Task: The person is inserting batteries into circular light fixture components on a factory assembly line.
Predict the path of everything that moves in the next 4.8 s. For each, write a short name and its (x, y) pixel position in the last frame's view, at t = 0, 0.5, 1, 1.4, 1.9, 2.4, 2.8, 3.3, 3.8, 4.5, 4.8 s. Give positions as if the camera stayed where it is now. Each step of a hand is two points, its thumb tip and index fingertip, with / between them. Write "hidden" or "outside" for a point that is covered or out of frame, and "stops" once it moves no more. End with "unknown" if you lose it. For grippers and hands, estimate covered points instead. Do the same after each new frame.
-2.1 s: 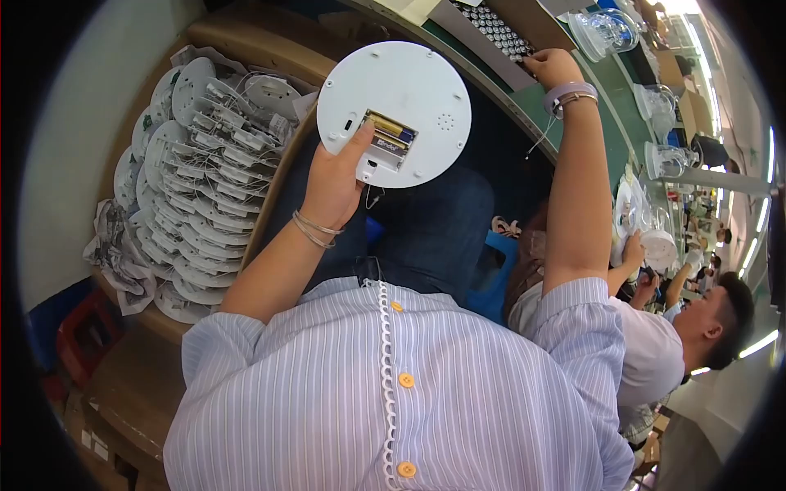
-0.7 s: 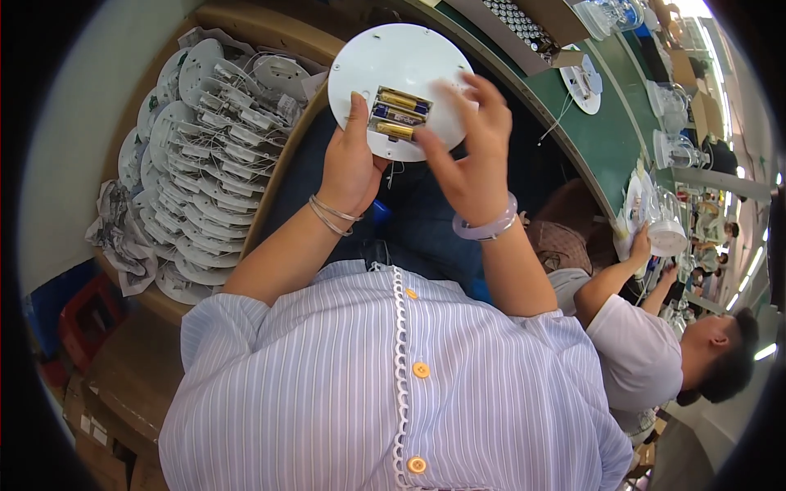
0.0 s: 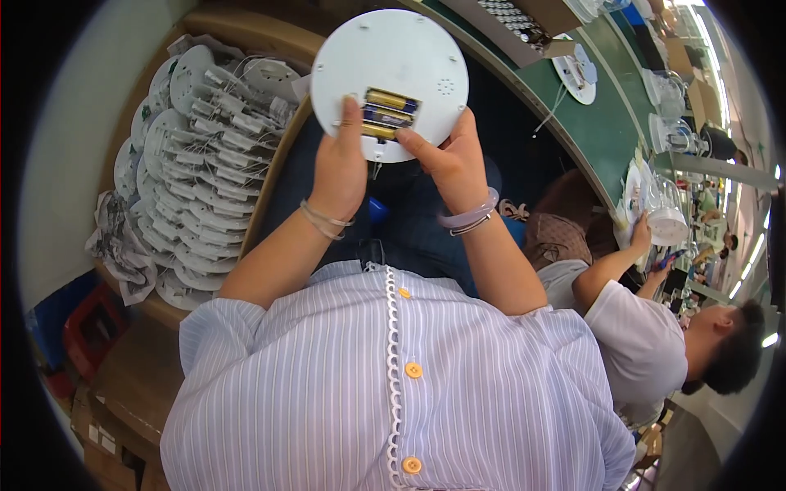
white round light fixture base: (389, 85) (241, 37) (122, 185) (177, 230) (367, 81) (522, 143) (606, 119) stops
gold and blue AA battery: (379, 131) hidden hidden hidden (303, 152) hidden hidden hidden hidden hidden hidden
left hand: (341, 101)/(366, 94) (174, 110)/(219, 48) (101, 262)/(110, 154) (130, 242)/(151, 148) (253, 112)/(282, 83) (437, 159)/(466, 140) (356, 123)/(357, 85) (250, 166)/(254, 145) (254, 169)/(253, 163) (249, 126)/(253, 121) (245, 128)/(245, 124)
right hand: (401, 134)/(432, 101) (360, 232)/(356, 237) (382, 243)/(369, 260) (390, 255)/(370, 254) (433, 199)/(416, 213) (538, 169)/(508, 143) (624, 160)/(615, 147) (590, 117)/(573, 118) (517, 50)/(526, 46) (536, 36)/(540, 36) (599, 50)/(589, 47)

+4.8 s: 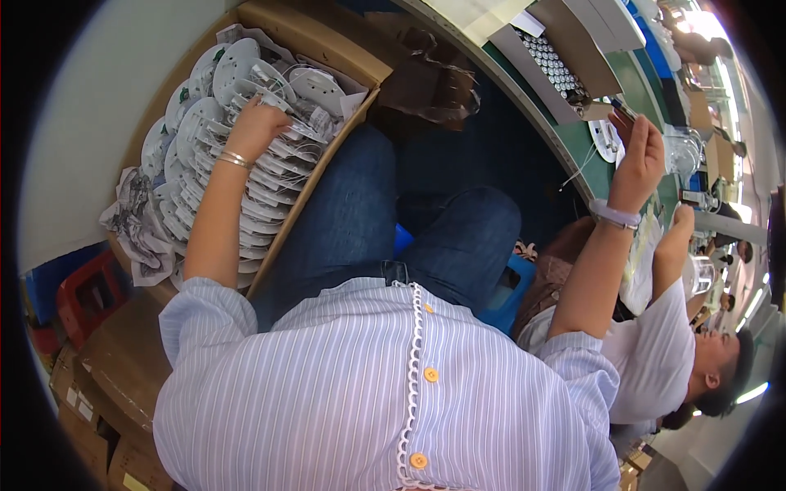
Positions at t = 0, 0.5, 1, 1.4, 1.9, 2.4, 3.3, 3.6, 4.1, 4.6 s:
white round light fixture base: hidden (329, 51) (488, 132) (482, 151) (482, 163) (485, 166) (452, 142) (445, 137) (459, 131) (463, 143)
gold and blue AA battery: (621, 114) (590, 172) (573, 179) (559, 185) (516, 189) (490, 182) (456, 153) (450, 149) (469, 141) (468, 152)
gold and blue AA battery: hidden hidden hidden hidden hidden hidden hidden hidden (488, 159) (461, 164)
left hand: (287, 128)/(287, 124) (268, 44)/(274, 44) (446, 193)/(465, 178) (441, 135)/(455, 121) (456, 147)/(464, 141) (457, 147)/(464, 142) (417, 131)/(427, 123) (409, 128)/(420, 122) (438, 137)/(441, 120) (445, 142)/(449, 129)
right hand: (639, 121)/(629, 115) (612, 159)/(596, 142) (548, 164)/(542, 174) (550, 178)/(547, 170) (506, 198)/(519, 180) (521, 184)/(552, 155) (575, 91)/(576, 84) (563, 90)/(565, 82) (506, 167)/(510, 148) (488, 184)/(480, 167)

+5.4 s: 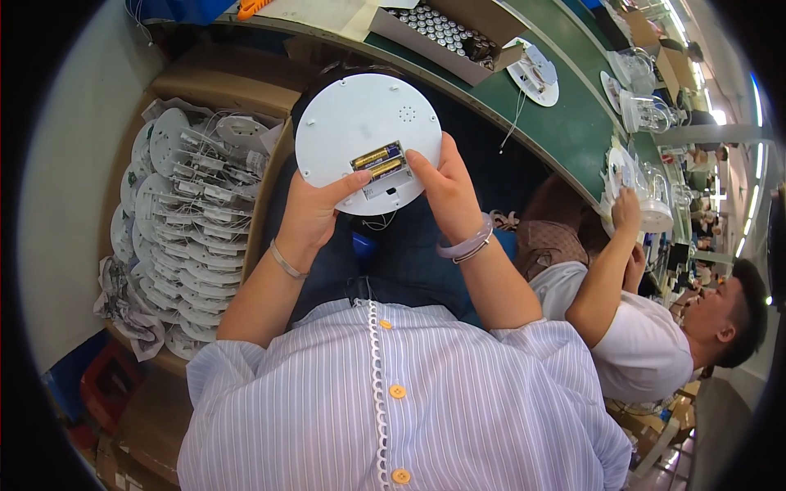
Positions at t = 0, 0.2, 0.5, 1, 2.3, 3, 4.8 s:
white round light fixture base: (368, 144) (363, 140) (347, 129) (351, 136) (407, 137) (408, 139) (365, 132)
gold and blue AA battery: (376, 155) (370, 153) (352, 141) (345, 146) (400, 150) (414, 148) (325, 148)
gold and blue AA battery: (384, 167) (379, 166) (360, 152) (353, 157) (406, 162) (420, 160) (332, 168)
gold and blue AA battery: hidden hidden hidden hidden (451, 134) (445, 169) (338, 190)
left hand: (367, 175)/(356, 138) (362, 175)/(347, 137) (346, 167)/(333, 128) (335, 168)/(322, 134) (384, 167)/(372, 133) (394, 163)/(388, 133) (296, 166)/(322, 140)
right hand: (410, 154)/(414, 136) (405, 152)/(411, 131) (461, 65)/(473, 51) (462, 56)/(467, 51) (459, 161)/(454, 130) (447, 180)/(458, 163) (385, 265)/(352, 189)

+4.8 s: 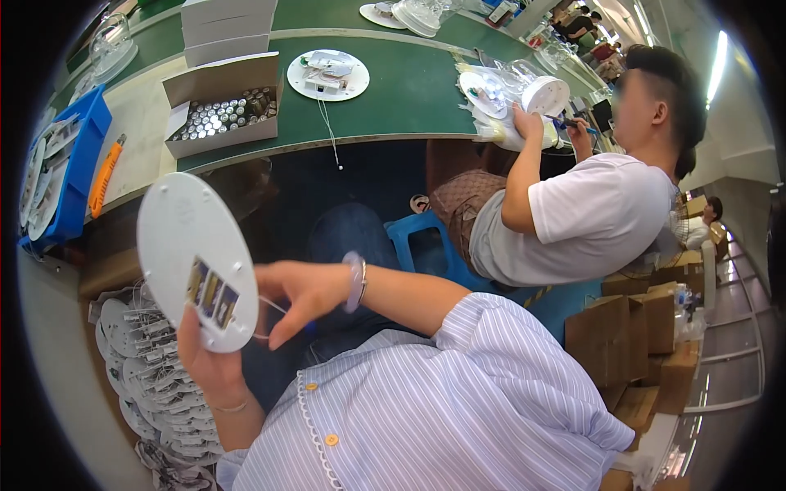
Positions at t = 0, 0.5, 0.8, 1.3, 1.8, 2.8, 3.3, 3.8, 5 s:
white round light fixture base: (198, 261) (100, 381) (114, 421) (154, 433) (131, 368) (412, 51) (384, 79) stops
white round light fixture base: hidden hidden hidden hidden hidden hidden hidden (154, 353) (211, 276)
left hand: (185, 311)/(193, 276) (123, 421)/(94, 372) (149, 462)/(110, 418) (164, 463)/(124, 451) (169, 414)/(133, 388) (178, 333)/(166, 313) (200, 357)/(198, 351) (138, 365)/(136, 361) (231, 296)/(195, 268)
right hand: (275, 346)/(224, 304) (296, 332)/(288, 337) (287, 302)/(268, 318) (293, 317)/(248, 298) (286, 299)/(252, 265) (428, 67)/(425, 69) (310, 103)/(312, 105) (287, 98)/(286, 88) (278, 113)/(275, 106)

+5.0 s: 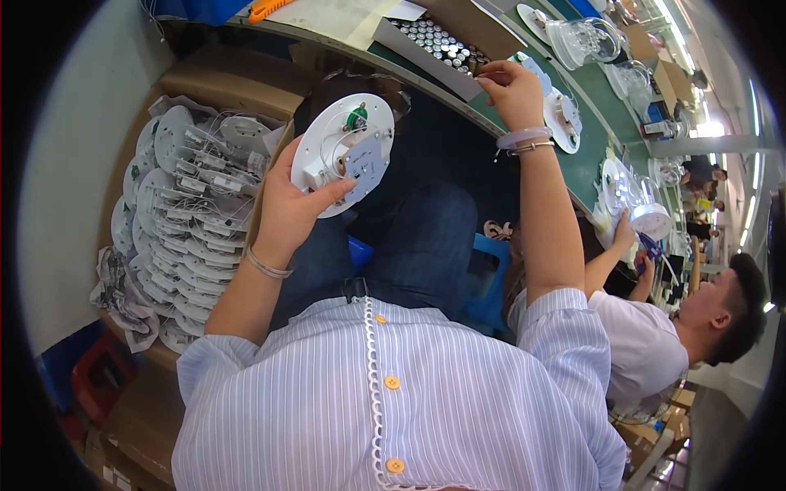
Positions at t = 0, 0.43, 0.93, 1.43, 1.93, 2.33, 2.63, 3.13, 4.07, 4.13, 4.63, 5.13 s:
white round light fixture base: (343, 155) (350, 155) (365, 163) (426, 191) (435, 202) (418, 181) (410, 164) (416, 174) (373, 129) (368, 123) (355, 116) (348, 125)
gold and blue AA battery: hidden hidden (478, 58) (465, 107) (451, 160) (439, 202) (441, 193) (420, 187) (377, 145) (369, 137) (359, 130) (347, 138)
left hand: (351, 186)/(329, 136) (350, 187)/(331, 139) (345, 196)/(360, 161) (411, 227)/(445, 223) (403, 183)/(417, 178) (391, 169)/(401, 166) (384, 172)/(388, 151) (388, 178)/(398, 161) (345, 145)/(355, 130) (333, 139)/(343, 123) (325, 135)/(337, 119) (314, 142)/(331, 127)
right hand: (484, 80)/(483, 72) (468, 69)/(470, 62) (482, 61)/(486, 61) (474, 177)/(455, 167) (493, 181)/(474, 170) (444, 207)/(452, 186) (440, 202)/(448, 186) (431, 201)/(440, 186) (388, 146)/(417, 111) (395, 128)/(430, 98) (472, 47)/(469, 35) (471, 52)/(466, 42)

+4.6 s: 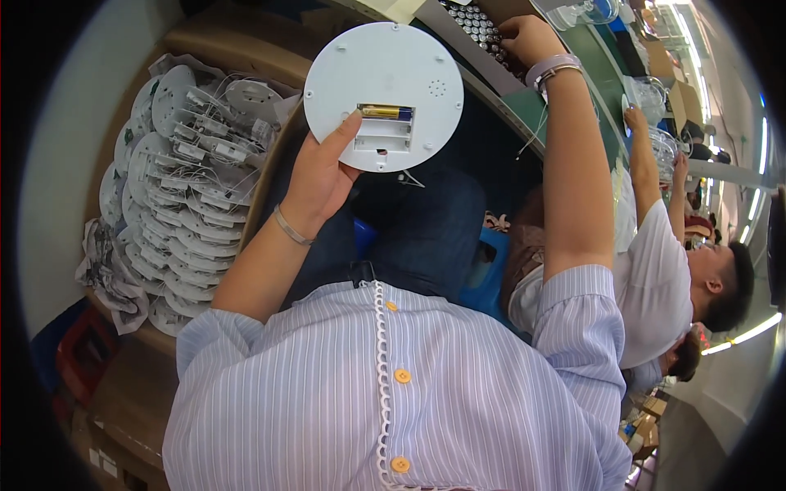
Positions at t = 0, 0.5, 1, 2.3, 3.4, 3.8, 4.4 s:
white round light fixture base: (383, 97) (373, 105) (374, 108) (403, 115) (392, 121) stops
gold and blue AA battery: (386, 112) (371, 119) (374, 122) (404, 135) (393, 134) stops
gold and blue AA battery: hidden hidden hidden (470, 140) (422, 146) (405, 149) (394, 150)
gold and blue AA battery: hidden hidden hidden (480, 144) (449, 158) (438, 164) (447, 162)
left hand: (350, 114)/(360, 96) (336, 120)/(352, 104) (341, 124)/(355, 107) (373, 133)/(380, 112) (363, 132)/(374, 113) (362, 130)/(372, 112) (377, 141)/(373, 114)
right hand: (503, 40)/(501, 27) (502, 45)/(497, 34) (505, 46)/(503, 32) (447, 136)/(466, 134) (412, 157)/(422, 146) (411, 161)/(415, 143) (414, 161)/(431, 126)

